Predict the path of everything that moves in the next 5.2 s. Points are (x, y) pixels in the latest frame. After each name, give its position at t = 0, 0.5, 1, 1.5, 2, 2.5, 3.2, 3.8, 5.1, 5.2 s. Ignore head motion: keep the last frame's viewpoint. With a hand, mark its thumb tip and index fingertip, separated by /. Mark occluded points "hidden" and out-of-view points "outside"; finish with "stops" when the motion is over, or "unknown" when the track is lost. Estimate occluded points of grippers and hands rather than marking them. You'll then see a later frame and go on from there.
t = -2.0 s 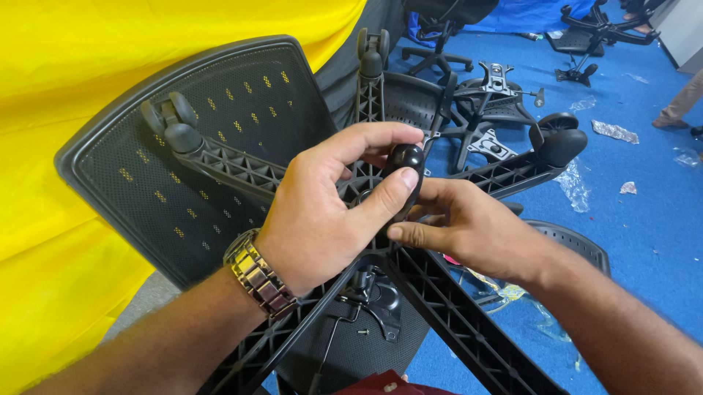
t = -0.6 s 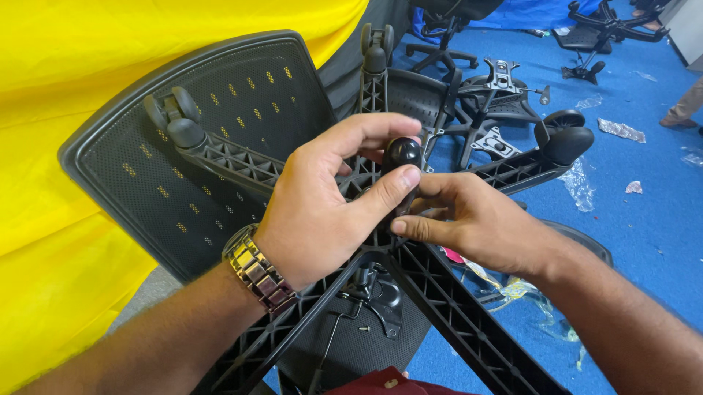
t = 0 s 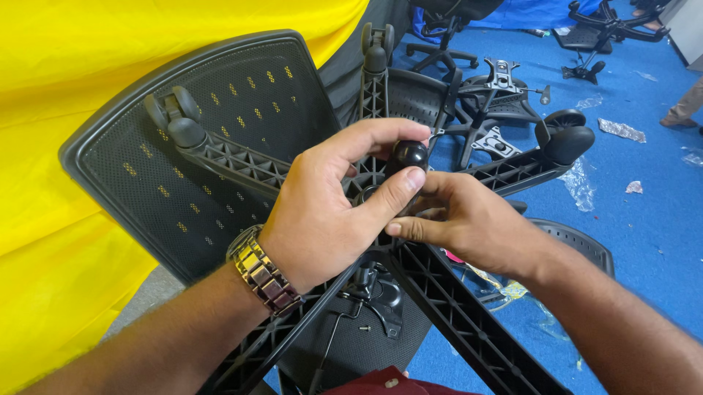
left hand: (418, 180)/(424, 136) (426, 180)/(426, 132) (431, 196)/(428, 142) (422, 198)/(422, 138) (419, 196)/(417, 139) (412, 187)/(417, 134) (422, 187)/(422, 142) (403, 201)/(405, 134) (410, 179)/(418, 125) (415, 193)/(407, 128)
right hand: (391, 228)/(386, 207) (391, 227)/(387, 206) (387, 232)/(385, 198) (385, 236)/(383, 206) (391, 239)/(386, 212) (394, 236)/(386, 216) (383, 236)/(382, 207) (387, 236)/(388, 222) (397, 233)/(384, 211) (392, 236)/(386, 211)

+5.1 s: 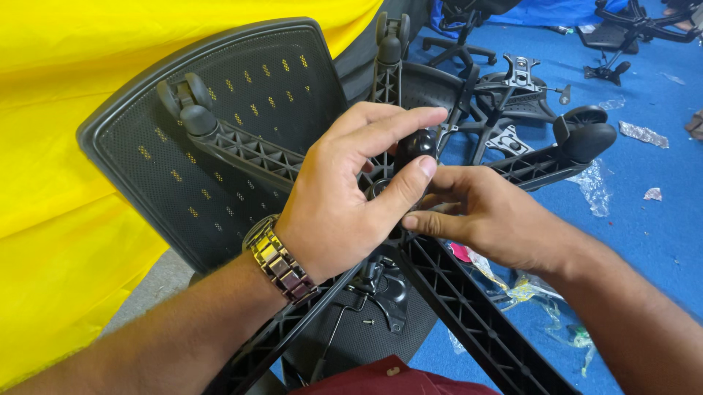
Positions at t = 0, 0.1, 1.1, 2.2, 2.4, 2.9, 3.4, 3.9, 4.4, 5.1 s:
black-handled screwdriver: (415, 156) (417, 161) (407, 128) (362, 124) (368, 124) (373, 129) (366, 126) (368, 125) (363, 127) (362, 120)
left hand: (431, 167)/(441, 112) (435, 181)/(429, 115) (408, 121)/(400, 59) (383, 139)/(370, 76) (382, 144)/(377, 85) (394, 145)/(383, 88) (392, 138)/(378, 77) (391, 137)/(378, 81) (389, 137)/(374, 84) (382, 132)/(371, 83)
right hand: (411, 223)/(398, 201) (406, 226)/(400, 202) (388, 187)/(383, 150) (356, 175)/(346, 149) (364, 177)/(362, 161) (372, 180)/(369, 155) (355, 182)/(341, 131) (362, 180)/(351, 150) (362, 179)/(350, 146) (354, 187)/(353, 158)

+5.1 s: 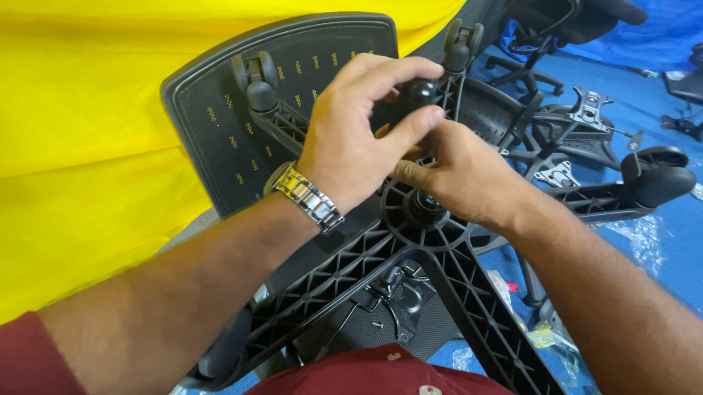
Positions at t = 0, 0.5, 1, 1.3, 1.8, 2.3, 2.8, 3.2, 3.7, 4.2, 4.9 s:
black-handled screwdriver: (413, 106) (404, 101) (415, 103) (411, 98) (402, 96) (401, 101) (395, 101) (394, 100) (402, 105) (399, 105) (415, 101)
left hand: (431, 118)/(430, 69) (426, 103)/(423, 63) (427, 109)/(431, 76) (430, 104)/(426, 66) (420, 102)/(418, 69) (423, 101)/(424, 72) (413, 102)/(405, 76) (418, 96)/(413, 68) (427, 106)/(426, 84) (429, 95)/(417, 87) (424, 107)/(426, 80)
right hand: (392, 171)/(395, 145) (395, 163)/(396, 143) (396, 164)/(396, 140) (395, 159)/(392, 138) (389, 162)/(386, 136) (388, 162)/(386, 136) (387, 167)/(379, 141) (374, 170)/(386, 116) (385, 168)/(397, 139) (382, 170)/(395, 144) (393, 164)/(388, 126)

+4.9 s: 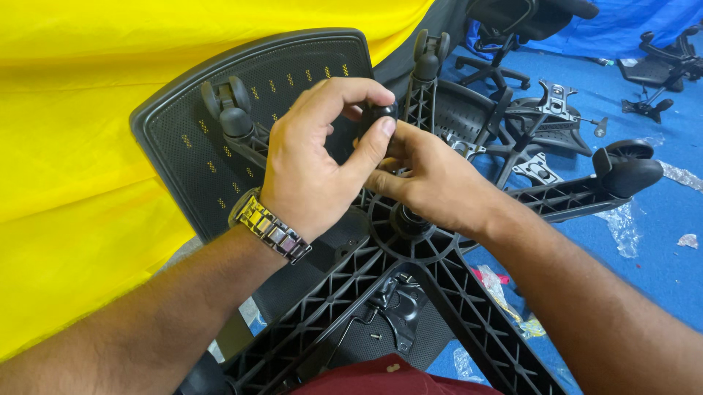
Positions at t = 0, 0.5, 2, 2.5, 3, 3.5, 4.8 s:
left hand: (385, 123)/(382, 98) (385, 126)/(375, 93) (392, 122)/(388, 95) (399, 132)/(402, 100) (396, 136)/(399, 95) (391, 124)/(390, 101) (404, 131)/(401, 85)
right hand: (363, 178)/(357, 141) (362, 178)/(361, 145) (364, 183)/(374, 158) (369, 178)/(372, 154) (371, 179)/(376, 159) (375, 181)/(379, 164) (373, 180)/(376, 167)

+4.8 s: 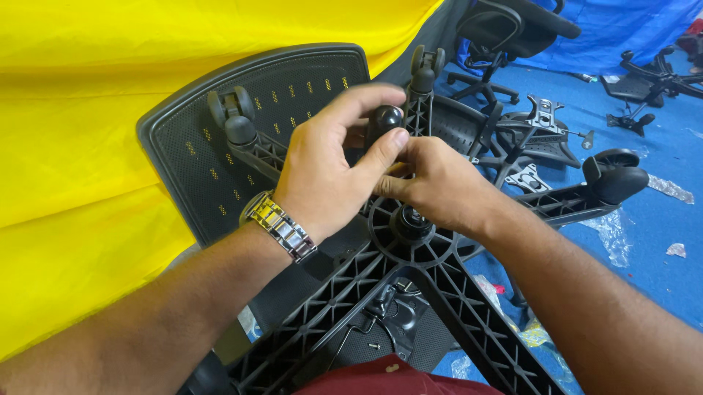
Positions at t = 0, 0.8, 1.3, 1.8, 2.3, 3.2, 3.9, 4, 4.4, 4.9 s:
left hand: (404, 138)/(401, 94) (414, 152)/(403, 111) (416, 140)/(399, 95) (411, 133)/(388, 82) (406, 140)/(394, 96) (401, 140)/(390, 87) (403, 142)/(390, 94) (399, 143)/(389, 100) (404, 139)/(389, 89) (397, 135)/(377, 92)
right hand: (373, 186)/(375, 173) (373, 191)/(376, 173) (372, 190)/(370, 168) (371, 176)/(361, 134) (375, 181)/(369, 140) (373, 188)/(367, 161) (379, 190)/(366, 163) (377, 193)/(359, 163) (375, 189)/(359, 157) (371, 190)/(357, 163)

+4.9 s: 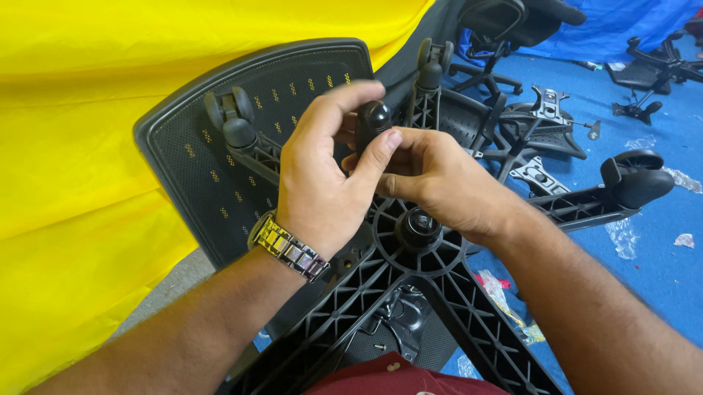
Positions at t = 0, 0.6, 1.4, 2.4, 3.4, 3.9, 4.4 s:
left hand: (398, 132)/(376, 88) (410, 144)/(392, 97) (398, 141)/(370, 87) (389, 128)/(379, 86) (389, 136)/(381, 89) (407, 146)/(386, 86) (405, 149)/(387, 88)
right hand: (372, 188)/(357, 161) (372, 192)/(363, 169) (374, 195)/(354, 164) (374, 190)/(357, 164) (372, 191)/(363, 164) (370, 188)/(372, 166) (371, 189)/(362, 161)

